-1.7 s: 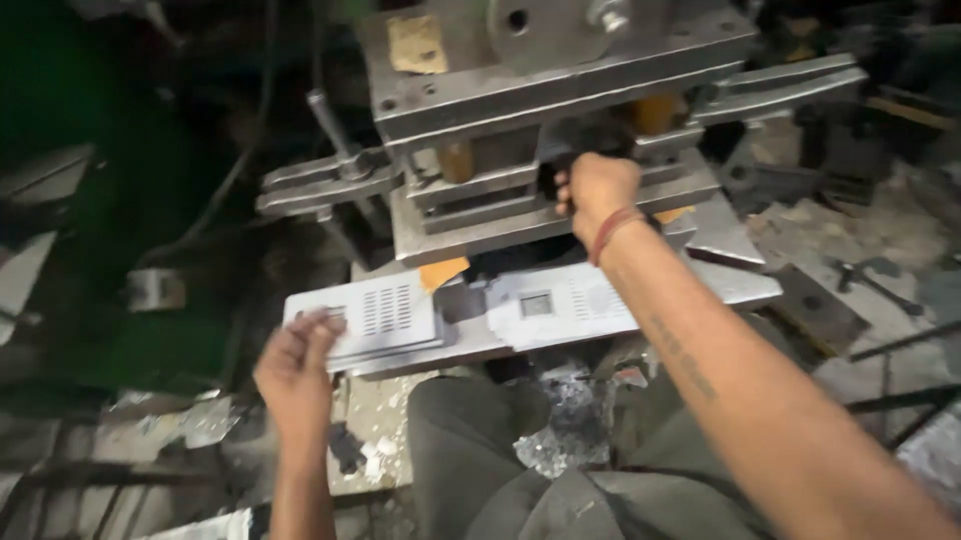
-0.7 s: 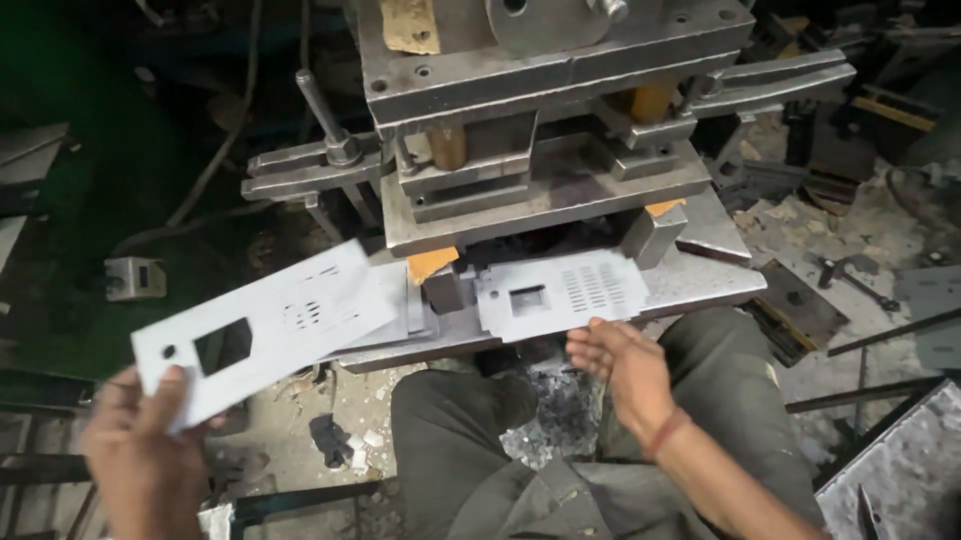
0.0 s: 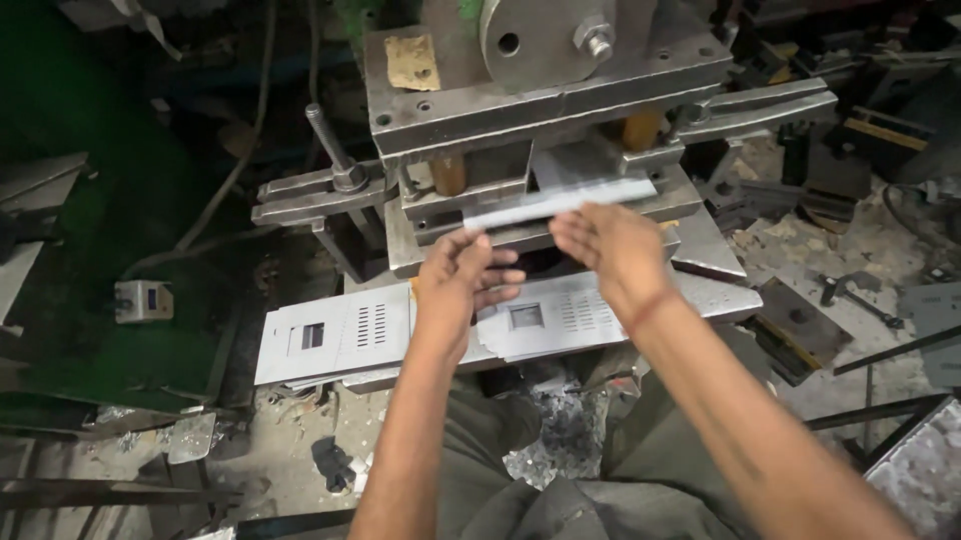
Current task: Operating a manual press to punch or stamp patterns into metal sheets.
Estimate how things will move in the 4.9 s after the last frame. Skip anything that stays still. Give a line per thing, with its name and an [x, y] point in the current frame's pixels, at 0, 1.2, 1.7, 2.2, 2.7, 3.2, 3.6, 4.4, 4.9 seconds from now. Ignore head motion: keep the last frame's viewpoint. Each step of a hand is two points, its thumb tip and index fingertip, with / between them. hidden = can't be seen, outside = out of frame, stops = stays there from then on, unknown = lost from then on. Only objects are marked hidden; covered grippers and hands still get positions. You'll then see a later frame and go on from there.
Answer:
slotted metal sheet: [559, 195] hidden [582, 296] [558, 315] [558, 315] [558, 315] [558, 315] hidden hidden
slotted metal sheet: [336, 333] [336, 333] [295, 326] [528, 269] [563, 173] [582, 149] [559, 162] [563, 282] [539, 322]
slotted metal sheet: hidden hidden [352, 323] [352, 323] [352, 323] [352, 323] [352, 323] [336, 327] [313, 332]
left hand: [479, 238]/[480, 231] [273, 330]/[264, 329] [201, 357]/[210, 357] [453, 308]/[452, 296] [477, 243]/[491, 232] [481, 365]/[493, 347] [276, 328]/[270, 311] [281, 339]/[247, 373] [258, 375]/[251, 362]
right hand: [597, 203]/[581, 206] [597, 178]/[575, 166] [611, 335]/[596, 334] [585, 311]/[578, 318] [597, 191]/[581, 184] [583, 174]/[567, 164] [577, 183]/[558, 174] [609, 319]/[601, 329] [537, 387]/[522, 357]

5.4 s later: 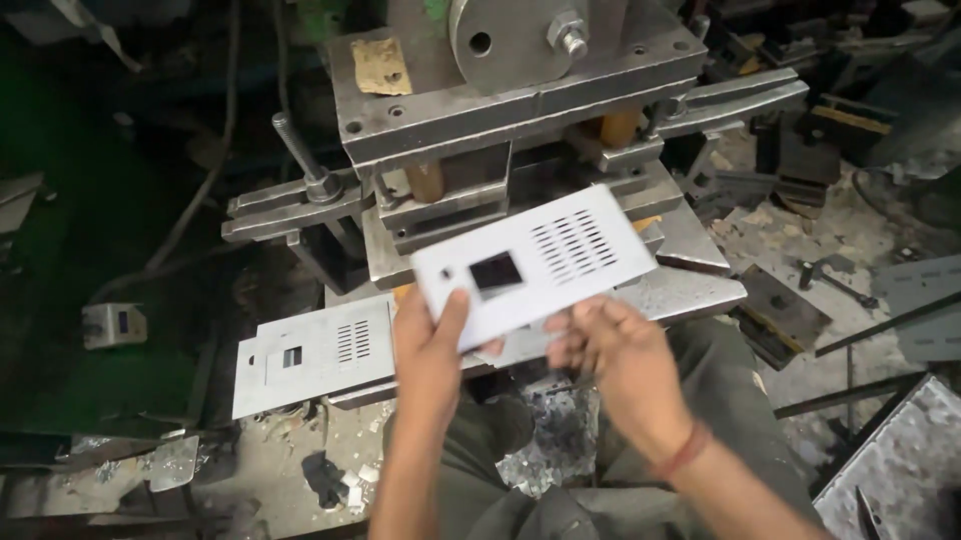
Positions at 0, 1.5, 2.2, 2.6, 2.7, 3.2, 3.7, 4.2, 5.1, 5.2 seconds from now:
slotted metal sheet: [532, 264] hidden hidden [545, 317] [545, 317] [545, 317] [545, 317] hidden hidden hidden
slotted metal sheet: [318, 357] [305, 347] [523, 300] [560, 161] [551, 157] [547, 162] [553, 233] [558, 301] [546, 315] [546, 315]
slotted metal sheet: hidden hidden [335, 340] [335, 340] [335, 340] [335, 340] [303, 339] [287, 390] [539, 159] [541, 154]
left hand: [459, 300]/[458, 283] [251, 365]/[225, 384] [445, 335]/[445, 315] [467, 253]/[484, 253] [469, 307]/[482, 297] [270, 372]/[264, 355] [241, 350]/[206, 362] [188, 461]/[184, 432] [469, 348]/[478, 324] [456, 378]/[466, 354]
right hand: [585, 311]/[566, 311] [557, 185]/[538, 171] [568, 354]/[553, 345] [563, 190]/[549, 184] [559, 187]/[546, 176] [555, 189]/[535, 181] [564, 181]/[542, 175] [598, 344]/[582, 342] [558, 179]/[549, 169] [561, 180]/[545, 171]

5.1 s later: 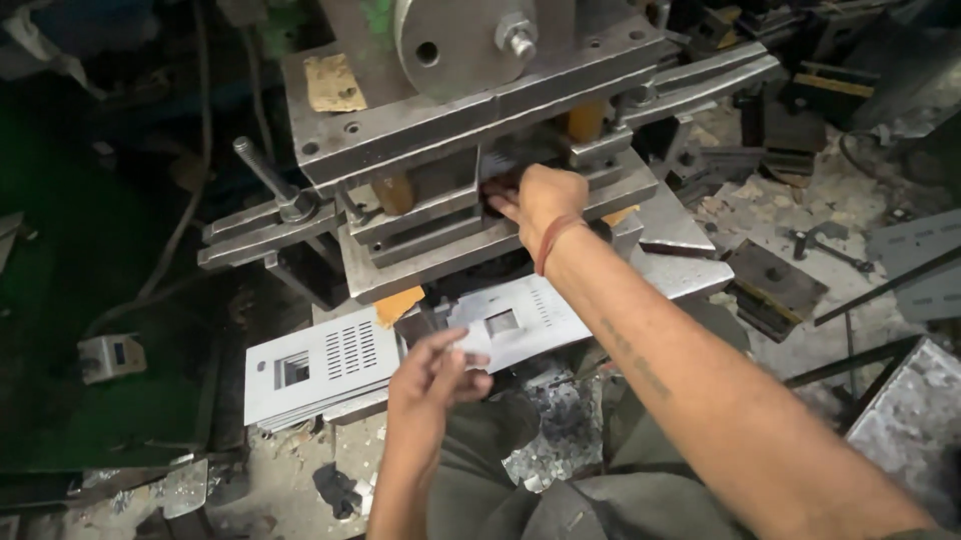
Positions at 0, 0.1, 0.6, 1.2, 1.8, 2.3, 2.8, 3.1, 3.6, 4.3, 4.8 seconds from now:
slotted metal sheet: [508, 162] [509, 157] [510, 164] [529, 170] [532, 246] [534, 313] [534, 313] [534, 313] [534, 313] hidden hidden
slotted metal sheet: [320, 361] [320, 361] [328, 349] [226, 391] [526, 288] [526, 156] [516, 166] [518, 161] [514, 197] [524, 319] [524, 319]
slotted metal sheet: hidden hidden hidden [340, 343] [340, 343] [340, 343] [340, 343] [327, 346] [203, 395] [504, 240] [515, 153]
left hand: [456, 355]/[463, 331] [447, 386]/[455, 361] [279, 372]/[269, 399] [131, 439]/[109, 431] [454, 325]/[440, 310] [457, 331]/[456, 306] [266, 362]/[215, 359] [270, 364]/[247, 390] [106, 459]/[104, 431] [436, 264]/[444, 264] [431, 368]/[442, 339]
right hand: [529, 179]/[519, 171] [531, 181]/[516, 173] [530, 179]/[509, 176] [538, 182]/[523, 186] [572, 334]/[558, 328] [540, 183]/[525, 171] [526, 188]/[510, 183] [528, 187]/[509, 183] [551, 196]/[535, 194] [559, 257]/[544, 261] [526, 176]/[507, 178]

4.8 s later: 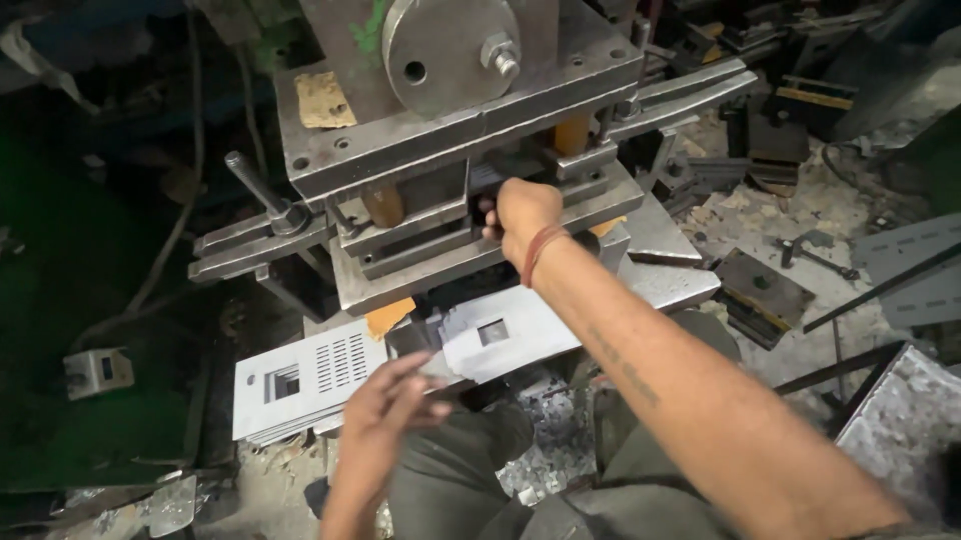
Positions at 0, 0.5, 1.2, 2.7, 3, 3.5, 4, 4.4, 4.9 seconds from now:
slotted metal sheet: [499, 171] [504, 225] [514, 315] [514, 315] [514, 315] [514, 315] hidden hidden hidden
slotted metal sheet: [308, 376] [308, 368] [380, 356] [503, 167] [494, 168] [494, 172] [499, 326] stops
slotted metal sheet: hidden hidden hidden [314, 363] [314, 363] [306, 364] [266, 413] [509, 233] [515, 203]
left hand: [417, 383]/[428, 353] [259, 392]/[240, 410] [292, 419]/[283, 405] [374, 386]/[378, 361] [265, 389]/[255, 417] [262, 388]/[237, 414] [164, 522]/[172, 470] [436, 265]/[437, 264] [443, 344]/[452, 325]
right hand: [510, 191]/[492, 193] [513, 192]/[493, 188] [561, 363]/[560, 384] [518, 191]/[497, 191] [511, 196]/[490, 191] [506, 185]/[490, 184] [549, 347]/[554, 383] [540, 268]/[530, 274] [520, 242]/[505, 243]

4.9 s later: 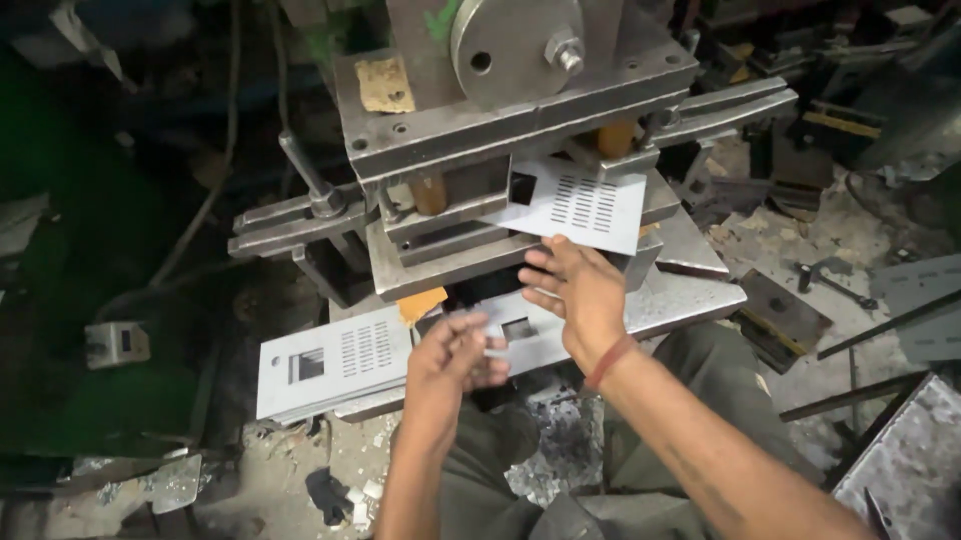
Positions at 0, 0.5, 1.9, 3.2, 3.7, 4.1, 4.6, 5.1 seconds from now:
slotted metal sheet: [562, 201] [562, 170] [565, 166] [552, 325] [552, 325] [552, 325] hidden hidden
slotted metal sheet: [333, 357] [333, 357] [347, 336] [561, 170] [562, 169] [559, 230] [555, 306] [550, 339]
slotted metal sheet: hidden hidden hidden [338, 357] [338, 357] [340, 338] [255, 381] [537, 271]
left hand: [476, 337]/[485, 318] [453, 395]/[462, 377] [297, 356]/[278, 365] [480, 315]/[488, 296] [410, 385]/[419, 359] [306, 354]/[266, 369] [172, 385]/[167, 384] [465, 296]/[462, 287]
right hand: [564, 241]/[546, 241] [571, 194]/[557, 192] [573, 180]/[554, 188] [563, 197]/[552, 184] [561, 198]/[544, 192] [560, 180]/[542, 177] [595, 337]/[582, 338] [587, 309]/[570, 304]

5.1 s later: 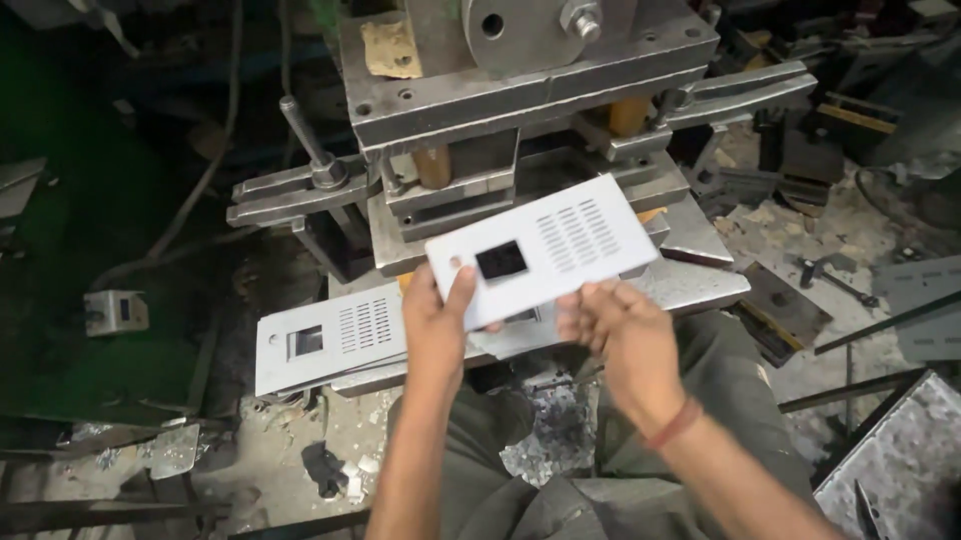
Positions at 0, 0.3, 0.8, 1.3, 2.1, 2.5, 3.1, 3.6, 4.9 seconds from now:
slotted metal sheet: [541, 251] [568, 170] [549, 148] [545, 210] [539, 309] [539, 309] [539, 309] [539, 309] hidden
slotted metal sheet: [332, 334] [332, 334] [332, 334] [336, 324] [484, 306] [547, 185] [547, 152] hidden [552, 307]
slotted metal sheet: hidden hidden hidden hidden [326, 332] [326, 332] [326, 332] [326, 329] [559, 180]
left hand: [466, 273]/[463, 265] [487, 260]/[490, 248] [445, 373]/[453, 349] [281, 338]/[265, 373] [403, 338]/[405, 322] [472, 229]/[482, 229] [443, 383]/[450, 361] [279, 346]/[256, 381] [481, 242]/[480, 231]
right hand: [589, 291]/[572, 285] [578, 192]/[564, 195] [565, 171]/[546, 165] [566, 177]/[544, 165] [552, 358]/[541, 345] [582, 200]/[574, 206] [556, 182]/[538, 188] [549, 178]/[530, 171] [580, 195]/[565, 201]

